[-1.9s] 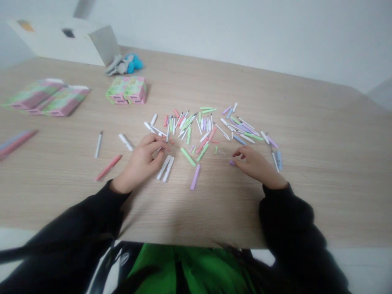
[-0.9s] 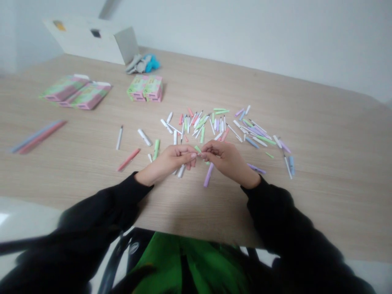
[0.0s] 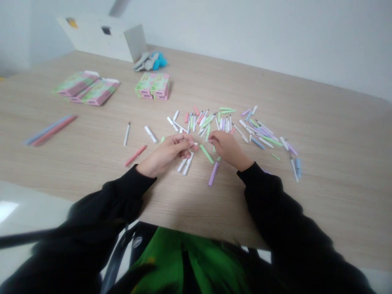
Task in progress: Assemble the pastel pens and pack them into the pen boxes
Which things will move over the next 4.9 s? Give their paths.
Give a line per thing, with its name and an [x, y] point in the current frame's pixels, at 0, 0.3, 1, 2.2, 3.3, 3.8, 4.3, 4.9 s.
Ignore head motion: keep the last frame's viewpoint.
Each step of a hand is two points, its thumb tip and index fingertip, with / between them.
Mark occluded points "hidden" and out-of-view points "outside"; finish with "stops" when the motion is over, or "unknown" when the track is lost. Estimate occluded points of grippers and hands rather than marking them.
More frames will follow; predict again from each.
purple pen barrel with clip: [263, 170] [263, 170] [263, 170] [265, 169] [225, 151] [214, 129] [204, 139] [200, 141]
purple and white pen clicker: [195, 144] [201, 147] [201, 151] [284, 202] [237, 167] [186, 203] [201, 175] [206, 177]
left hand: [197, 144]/[194, 145] [199, 148]/[194, 147] [207, 152]/[199, 154] [261, 168]/[257, 166] [221, 151]/[223, 152] [212, 132]/[213, 133] [207, 132]/[207, 143] [202, 129]/[198, 146]
right hand: [212, 141]/[208, 144] [212, 146]/[209, 149] [203, 149]/[202, 152] [277, 198]/[272, 201] [234, 167]/[230, 164] [183, 206]/[178, 202] [199, 176]/[193, 175] [203, 178]/[199, 179]

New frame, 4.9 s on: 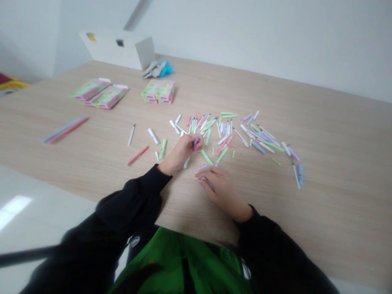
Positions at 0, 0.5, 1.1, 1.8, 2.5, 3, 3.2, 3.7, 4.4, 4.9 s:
purple pen barrel with clip: [196, 143] [195, 143] [197, 144] [220, 150] [232, 157] [230, 155] [234, 153] [213, 151] [208, 143] [100, 125]
purple and white pen clicker: [203, 179] [202, 180] [203, 177] [239, 151] hidden hidden hidden hidden hidden [255, 172]
left hand: [199, 132]/[195, 147] [197, 132]/[192, 148] [199, 132]/[195, 146] [209, 143]/[210, 148] [224, 157]/[224, 163] [221, 156]/[228, 163] [221, 157]/[226, 152] [215, 148]/[215, 145] [207, 135]/[206, 136] [101, 118]/[103, 131]
right hand: [200, 179]/[196, 180] [200, 180]/[196, 182] [202, 176]/[197, 178] [245, 147]/[242, 151] [244, 151]/[235, 146] [234, 154]/[233, 149] [237, 152]/[237, 149] [223, 160]/[219, 160] [227, 160]/[223, 154] [250, 172]/[247, 176]

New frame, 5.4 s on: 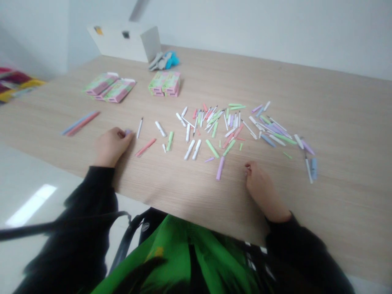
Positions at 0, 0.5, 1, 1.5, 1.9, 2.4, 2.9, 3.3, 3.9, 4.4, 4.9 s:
purple pen barrel with clip: [220, 168] [220, 168] [221, 163] [231, 164] [218, 164] [229, 164] [233, 167] [234, 167] [231, 164] [226, 160] [199, 146]
purple and white pen clicker: [258, 166] [252, 166] [247, 167] [256, 165] [239, 164] [245, 162] [252, 161] [251, 159] [232, 168] [219, 174] [195, 162]
left hand: [134, 134]/[126, 141] [164, 138]/[163, 140] [221, 167]/[214, 171] [228, 163]/[221, 162] [231, 171]/[237, 166] [225, 165]/[240, 165] [234, 179]/[241, 168] [234, 179]/[239, 177] [233, 173]/[238, 172] [229, 163]/[236, 165] [203, 152]/[205, 152]
right hand: [247, 169]/[242, 170] [244, 169]/[238, 163] [245, 169]/[241, 165] [257, 160]/[256, 161] [238, 163]/[234, 159] [237, 164]/[232, 164] [250, 157]/[257, 154] [251, 155]/[254, 153] [237, 163]/[231, 156] [238, 154]/[235, 146] [240, 142]/[232, 142]

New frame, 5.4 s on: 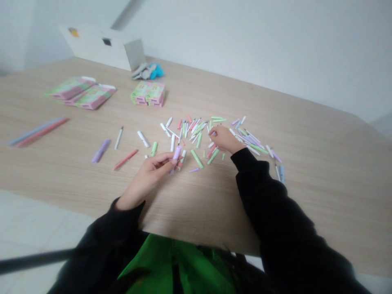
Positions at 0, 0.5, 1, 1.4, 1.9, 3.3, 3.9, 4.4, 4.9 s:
tapered purple pen tube: [276, 156] [276, 156] [276, 156] [276, 156] [276, 156] [274, 154] [304, 159] [282, 164] [247, 145]
white pen refill: hidden hidden hidden [193, 126] [190, 145] [205, 170] [195, 169] [194, 171] [193, 173]
left hand: [181, 161]/[183, 163] [179, 161]/[182, 164] [179, 161]/[183, 164] [183, 164]/[188, 164] [183, 166]/[189, 166] [207, 176]/[198, 190] [200, 174]/[189, 191] [199, 176]/[186, 191] [200, 177]/[190, 191]
right hand: [214, 136]/[209, 137] [189, 129]/[189, 127] unknown

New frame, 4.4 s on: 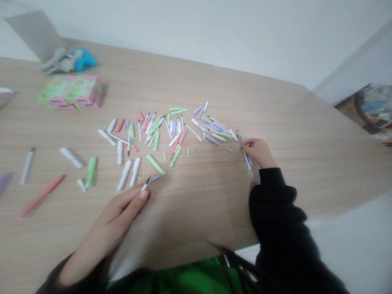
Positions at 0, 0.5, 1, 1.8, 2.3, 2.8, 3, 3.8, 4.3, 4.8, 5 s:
tapered purple pen tube: [248, 145] [212, 134] hidden hidden hidden [174, 173] [174, 176] [163, 188] [182, 176] [189, 165] [180, 182]
white pen refill: [146, 185] [145, 188] [129, 191] [135, 190] [139, 190] [146, 188] [149, 187] [148, 188] [147, 186] [151, 188] [151, 188]
left hand: [150, 191]/[141, 211] [150, 193]/[147, 209] [134, 193]/[138, 205] unknown
right hand: [246, 146]/[243, 145] [213, 135]/[206, 134] [214, 120]/[209, 120] [208, 123]/[208, 126] [207, 116]/[207, 118] [158, 175]/[154, 181] [157, 176]/[153, 181] [154, 186]/[144, 190] [179, 178]/[174, 165] [186, 173]/[177, 163] [178, 184]/[176, 182]

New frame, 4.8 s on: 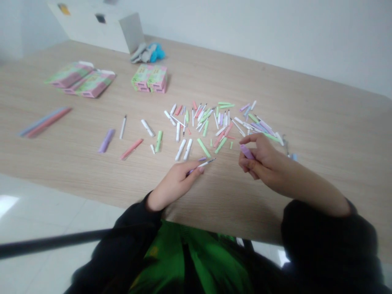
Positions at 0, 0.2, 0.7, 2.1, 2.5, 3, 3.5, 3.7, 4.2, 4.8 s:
purple pen barrel with clip: [191, 171] [192, 171] [192, 172] [206, 172] [208, 174] [209, 171] [209, 172] [209, 171] [201, 173] [202, 172]
tapered purple pen tube: [247, 153] [239, 164] [234, 160] [226, 160] [226, 166] [227, 163] [225, 162] [225, 161] [222, 163] [220, 164]
left hand: [204, 167]/[204, 176] [204, 168]/[206, 175] [205, 169]/[207, 175] [207, 177]/[212, 178] [210, 179]/[216, 179] [208, 173]/[211, 179] [215, 177]/[212, 186] [211, 170]/[212, 183] [207, 164]/[200, 183] [208, 163]/[206, 170]
right hand: [241, 158]/[235, 149] [236, 165]/[233, 164] [232, 164]/[222, 161] [213, 167]/[214, 166] [213, 173]/[215, 172] [213, 170]/[213, 167] [212, 170]/[213, 168] [212, 169]/[214, 167] [210, 169]/[210, 167] [208, 169]/[208, 168]

